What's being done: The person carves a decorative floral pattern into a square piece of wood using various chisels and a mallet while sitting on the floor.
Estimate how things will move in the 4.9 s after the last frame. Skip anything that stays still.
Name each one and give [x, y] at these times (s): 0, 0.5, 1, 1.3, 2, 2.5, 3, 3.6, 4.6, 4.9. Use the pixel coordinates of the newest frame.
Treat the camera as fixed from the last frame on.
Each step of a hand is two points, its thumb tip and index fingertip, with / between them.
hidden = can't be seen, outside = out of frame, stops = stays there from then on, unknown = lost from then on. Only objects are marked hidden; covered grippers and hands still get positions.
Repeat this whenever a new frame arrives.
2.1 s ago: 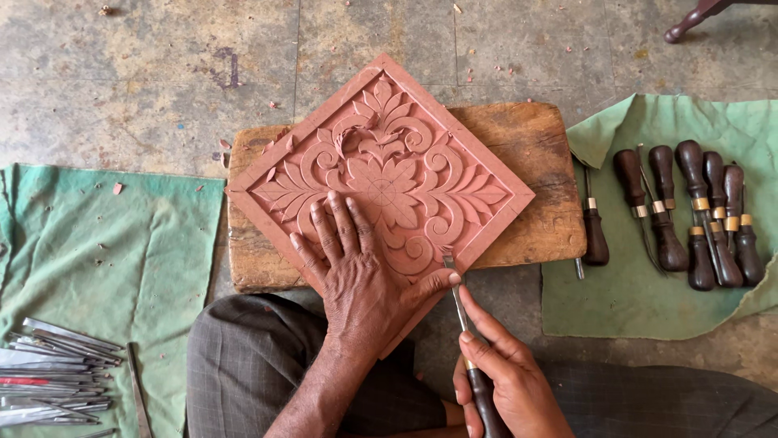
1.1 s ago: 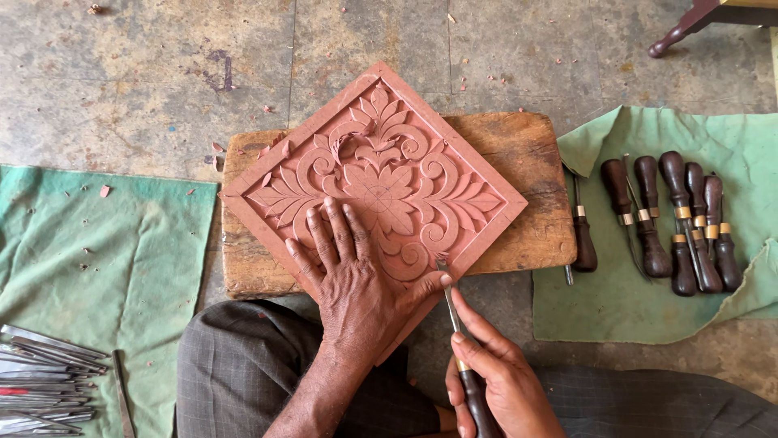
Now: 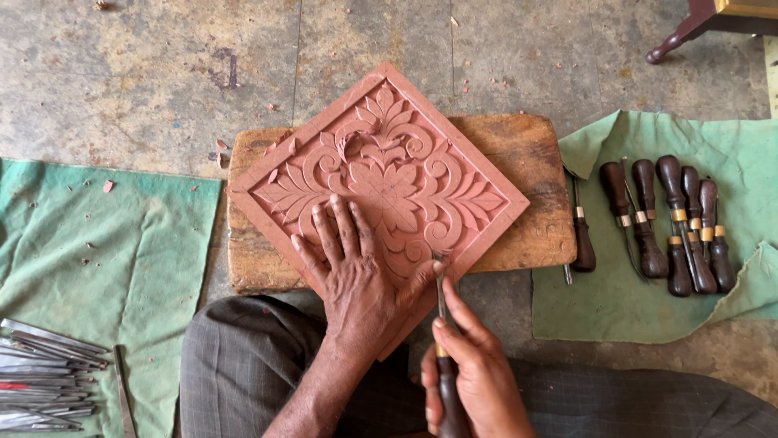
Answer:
chisel with dark wooden handle and brass ferrule: [442, 350] [457, 355] [444, 349] [408, 333] [468, 360] [454, 360] [455, 354] [421, 338] [440, 339] [415, 331]
left hand: [440, 267]/[344, 206] [440, 271]/[344, 207] [435, 264]/[344, 207] [412, 251]/[347, 207] [413, 186]/[319, 129] [448, 284]/[324, 210] [446, 281]/[325, 210] [427, 267]/[328, 211] [430, 268]/[326, 211] [406, 253]/[330, 210]
right hand: [438, 320]/[441, 277] [451, 324]/[446, 286] [438, 316]/[439, 276] [410, 298]/[435, 271] [460, 336]/[466, 281] [446, 328]/[451, 289] [445, 324]/[445, 284] [414, 310]/[429, 265] [433, 314]/[435, 268] [414, 299]/[433, 261]

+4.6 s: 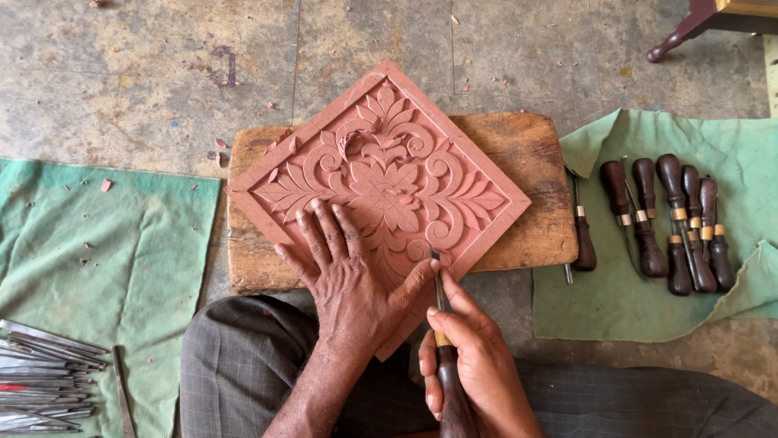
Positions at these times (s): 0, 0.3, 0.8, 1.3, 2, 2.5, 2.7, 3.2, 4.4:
chisel with dark wooden handle and brass ferrule: [444, 339] [419, 331] [485, 355] [464, 364] [457, 347] [467, 357] [457, 345] [472, 355] [443, 344]
left hand: [433, 267]/[329, 208] [409, 252]/[333, 207] [438, 243]/[342, 169] [462, 286]/[333, 224] [449, 271]/[331, 223] [455, 279]/[331, 223] [448, 272]/[330, 223] [453, 280]/[332, 225] [436, 270]/[335, 225]
right hand: [437, 314]/[439, 268] [418, 299]/[436, 261] [482, 318]/[496, 259] [456, 329]/[455, 285] [448, 307]/[444, 268] [455, 316]/[451, 279] [447, 306]/[446, 269] [460, 314]/[453, 277] [438, 305]/[440, 266]

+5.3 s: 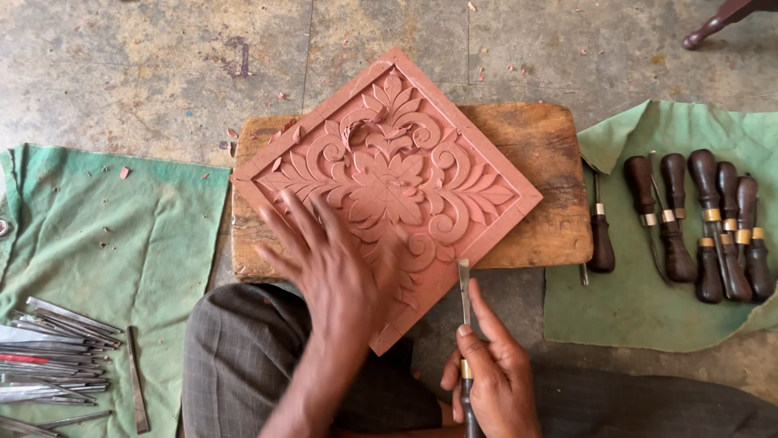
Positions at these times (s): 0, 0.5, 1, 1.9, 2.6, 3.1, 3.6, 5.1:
chisel with dark wooden handle and brass ferrule: [468, 369] [455, 357] [437, 351] [447, 352] [425, 340] [451, 350] [454, 348] [500, 243]
left hand: [400, 233]/[307, 195] [449, 275]/[321, 223] [438, 269]/[322, 222] [440, 271]/[319, 224] [415, 262]/[322, 224] [439, 276]/[319, 223] [439, 274]/[320, 222] [405, 245]/[432, 243]
right hand: [461, 325]/[469, 280] [449, 314]/[453, 272] [434, 311]/[441, 264] [439, 308]/[449, 271] [427, 298]/[444, 266] [441, 310]/[440, 267] [445, 308]/[442, 269] [515, 246]/[513, 214]

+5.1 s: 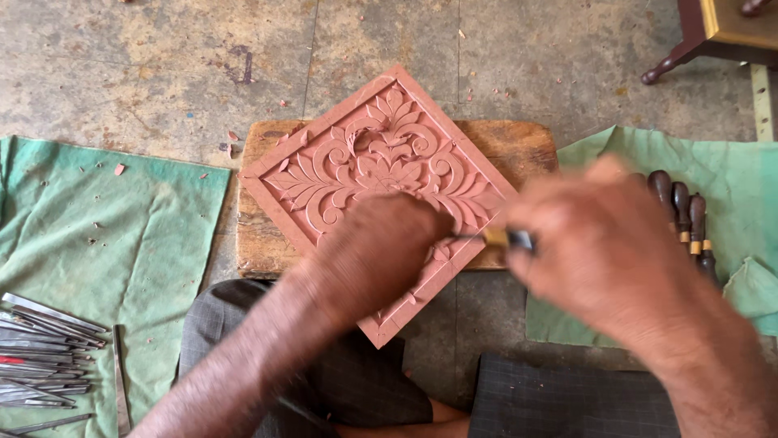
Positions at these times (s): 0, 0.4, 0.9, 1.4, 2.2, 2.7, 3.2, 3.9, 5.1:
chisel with dark wooden handle and brass ferrule: [496, 237] [374, 145] [446, 191] [448, 193] [450, 216] [442, 214] [443, 215] [439, 220] hidden
left hand: [411, 238]/[435, 239] [399, 199]/[400, 194] [431, 224]/[436, 212] [433, 226]/[435, 220] [425, 239]/[440, 216] [413, 236]/[436, 209] [411, 238]/[439, 213] [419, 241]/[437, 215] [446, 316]/[449, 300]
right hand: [510, 238]/[508, 212] [429, 266]/[432, 228] [550, 271]/[541, 262] [591, 217]/[582, 209] [462, 104]/[484, 151] [565, 31]/[548, 81] [531, 12]/[508, 62] [395, 120]/[484, 164] [519, 343]/[541, 321]

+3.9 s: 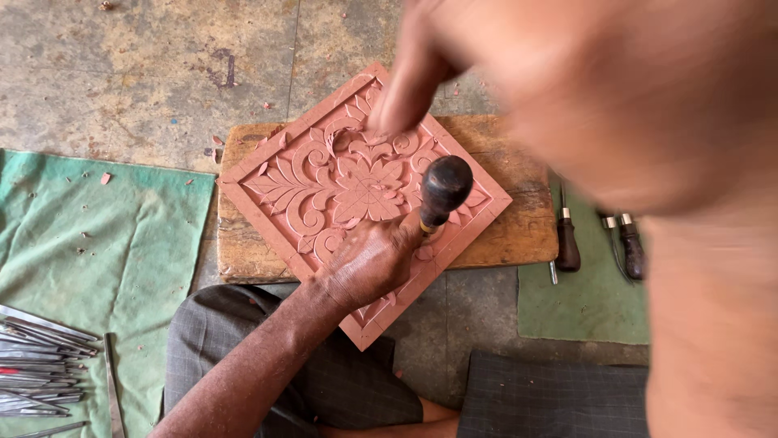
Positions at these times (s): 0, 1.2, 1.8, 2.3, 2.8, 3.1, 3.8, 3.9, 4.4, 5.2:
chisel with dark wooden handle and brass ferrule: [429, 225] hidden [494, 392] [457, 361] [441, 355] [444, 359] [457, 335] [491, 320] [544, 302] [543, 289]
left hand: [410, 247]/[427, 220] [438, 324]/[441, 308] [438, 298]/[366, 233] [442, 278]/[322, 223] [434, 268]/[324, 221] [434, 268]/[323, 222] [425, 254]/[325, 208] [407, 239]/[318, 189] [461, 282]/[331, 245] [461, 274]/[338, 237]
right hand: [356, 132]/[453, 172] [505, 355]/[530, 330] [492, 364]/[484, 327] [450, 326]/[446, 287] [435, 311]/[439, 274] [439, 312]/[442, 272] [462, 294]/[474, 242] [487, 287]/[493, 235] [523, 304]/[473, 262] [517, 297]/[466, 261]

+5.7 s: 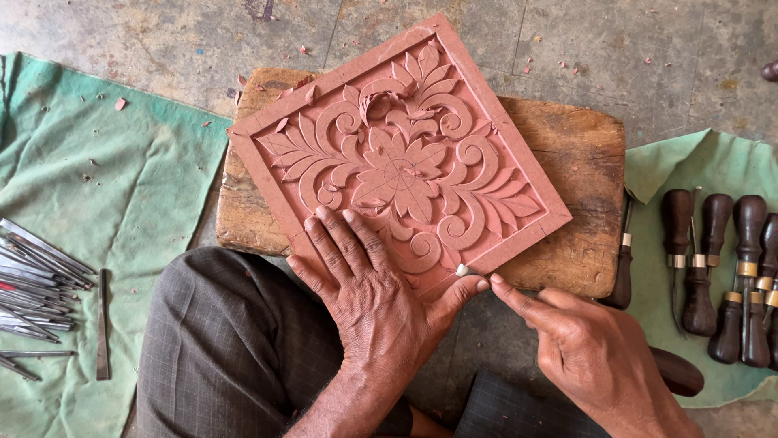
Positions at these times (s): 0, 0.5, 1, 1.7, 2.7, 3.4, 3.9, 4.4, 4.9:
chisel with dark wooden handle and brass ferrule: [579, 326] [582, 327] [572, 322] [566, 313] [566, 313] [571, 299] [579, 237] [564, 305] [547, 292]
left hand: [481, 288]/[345, 216] [480, 286]/[344, 217] [477, 283]/[348, 215] [470, 273]/[347, 215] [464, 266]/[341, 212] [462, 262]/[340, 211] [466, 271]/[338, 212] [468, 272]/[341, 209] [461, 287]/[338, 207]
right hand: [538, 321]/[493, 270] [540, 321]/[494, 270] [534, 319]/[486, 269] [524, 305]/[480, 254] [521, 303]/[474, 250] [528, 296]/[477, 254] [533, 241]/[467, 229] [525, 300]/[474, 256] [516, 271]/[469, 240]

